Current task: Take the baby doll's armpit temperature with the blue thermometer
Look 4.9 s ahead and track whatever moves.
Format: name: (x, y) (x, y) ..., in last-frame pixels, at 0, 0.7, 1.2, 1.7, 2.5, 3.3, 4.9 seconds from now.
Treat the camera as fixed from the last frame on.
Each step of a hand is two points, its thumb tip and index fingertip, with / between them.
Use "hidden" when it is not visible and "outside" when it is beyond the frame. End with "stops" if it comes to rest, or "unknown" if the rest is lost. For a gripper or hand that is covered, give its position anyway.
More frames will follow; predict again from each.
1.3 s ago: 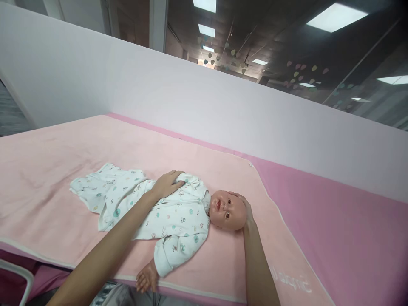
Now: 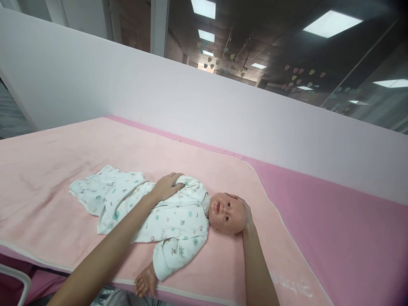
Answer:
blue-capped glass thermometer: hidden hidden hidden hidden hidden (198, 195) (182, 212)
left hand: (183, 183)/(185, 176) (183, 184)/(185, 176) (183, 183)/(185, 176) (183, 183)/(185, 176) (182, 181)/(182, 172) (197, 192)/(196, 195) (159, 200)/(158, 199)
right hand: (232, 197)/(228, 195) (231, 197)/(227, 196) (232, 197)/(227, 196) (231, 197)/(227, 196) (236, 193)/(230, 194) (199, 202)/(193, 206) (199, 214)/(192, 223)

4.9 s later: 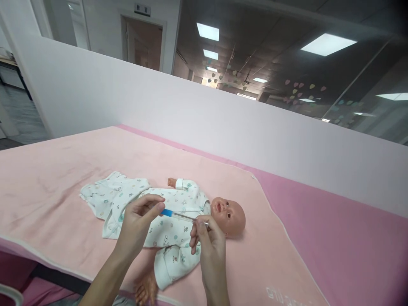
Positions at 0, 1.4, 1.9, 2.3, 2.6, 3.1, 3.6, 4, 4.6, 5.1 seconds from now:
blue-capped glass thermometer: (185, 218) (233, 270) stops
left hand: (164, 204)/(162, 204) (203, 216)/(207, 208) (195, 208)/(205, 204) (199, 206)/(205, 209) (199, 208)/(202, 210) (199, 206)/(202, 210) (200, 209)/(203, 209) (198, 206)/(202, 211) (196, 206)/(201, 210) (194, 208)/(198, 209)
right hand: (201, 220)/(194, 229) (233, 258)/(231, 258) (199, 216)/(194, 206) (203, 213)/(198, 209) (203, 214)/(198, 216) (202, 213)/(198, 211) (201, 211)/(201, 208) (200, 211)/(200, 207) (201, 211)/(200, 211) (203, 213)/(197, 212)

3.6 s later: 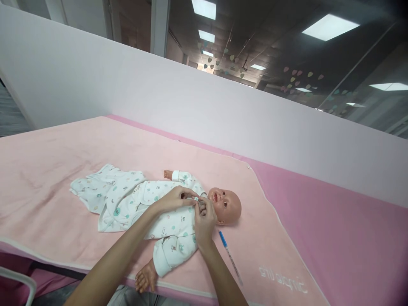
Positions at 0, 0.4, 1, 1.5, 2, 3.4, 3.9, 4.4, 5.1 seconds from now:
left hand: (197, 200)/(200, 200) (195, 197)/(199, 201) (193, 197)/(198, 200) (192, 199)/(195, 200) (187, 201)/(193, 200) (176, 204)/(181, 198) (178, 203)/(180, 202) stops
right hand: (199, 202)/(198, 199) (197, 202)/(197, 198) (199, 202)/(197, 202) (200, 203)/(194, 203) (199, 209)/(194, 206) (184, 203)/(180, 202) stops

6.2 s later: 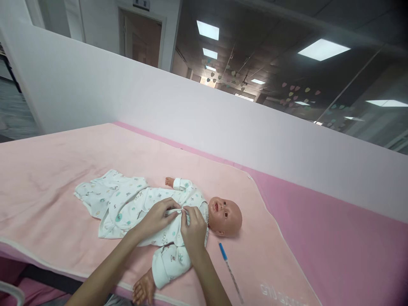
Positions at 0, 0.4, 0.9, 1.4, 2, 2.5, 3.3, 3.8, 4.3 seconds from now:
blue-capped glass thermometer: (231, 272) (231, 272) (231, 272) (231, 272) (231, 272) (231, 272) (231, 272) (206, 264) (175, 254)
left hand: (178, 210)/(182, 212) (175, 209)/(181, 211) (177, 206)/(181, 210) (157, 215)/(163, 205) (161, 212)/(166, 209) (159, 211)/(164, 213) (156, 221)/(163, 208) (171, 253)/(182, 239) (168, 238)/(172, 230)
right hand: (186, 211)/(182, 210) (186, 211)/(183, 210) (184, 214)/(182, 208) (166, 215)/(164, 210) (170, 210)/(166, 210) (170, 210)/(167, 209) (205, 253)/(207, 244) unknown

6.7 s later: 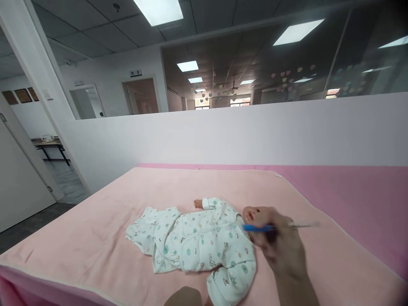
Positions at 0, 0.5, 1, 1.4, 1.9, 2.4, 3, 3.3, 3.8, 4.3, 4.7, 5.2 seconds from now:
blue-capped glass thermometer: (280, 226) (263, 272) (260, 273) (267, 274) (282, 286) (280, 280) stops
right hand: (255, 213)/(240, 232) (238, 251)/(236, 269) (253, 256)/(234, 254) (259, 263)/(266, 278) (278, 290)/(275, 284) (278, 273)/(271, 268) (236, 227)/(229, 222) (236, 229)/(231, 221) (237, 232)/(231, 225) stops

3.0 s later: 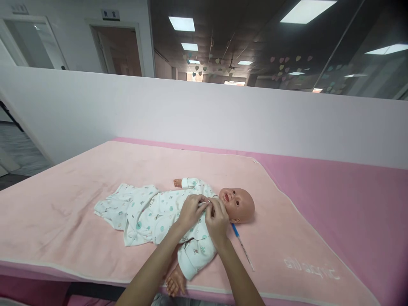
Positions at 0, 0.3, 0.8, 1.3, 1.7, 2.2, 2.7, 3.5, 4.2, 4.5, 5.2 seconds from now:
left hand: (207, 202)/(208, 204) (205, 197)/(208, 201) (190, 207)/(196, 205) (190, 213)/(195, 212) (190, 215)/(195, 216) (191, 212)/(193, 208) (191, 210)/(192, 204) (172, 217)/(177, 214) (175, 210)/(174, 213) (176, 211)/(178, 212) (173, 216)/(177, 216)
right hand: (211, 204)/(206, 199) (211, 206)/(208, 199) (211, 209)/(207, 203) (211, 208)/(206, 204) (211, 207)/(206, 204) (210, 207)/(206, 205) (210, 207)/(205, 205) (213, 208)/(207, 205) (213, 208)/(206, 206) (212, 208)/(206, 206) (221, 228)/(220, 217)

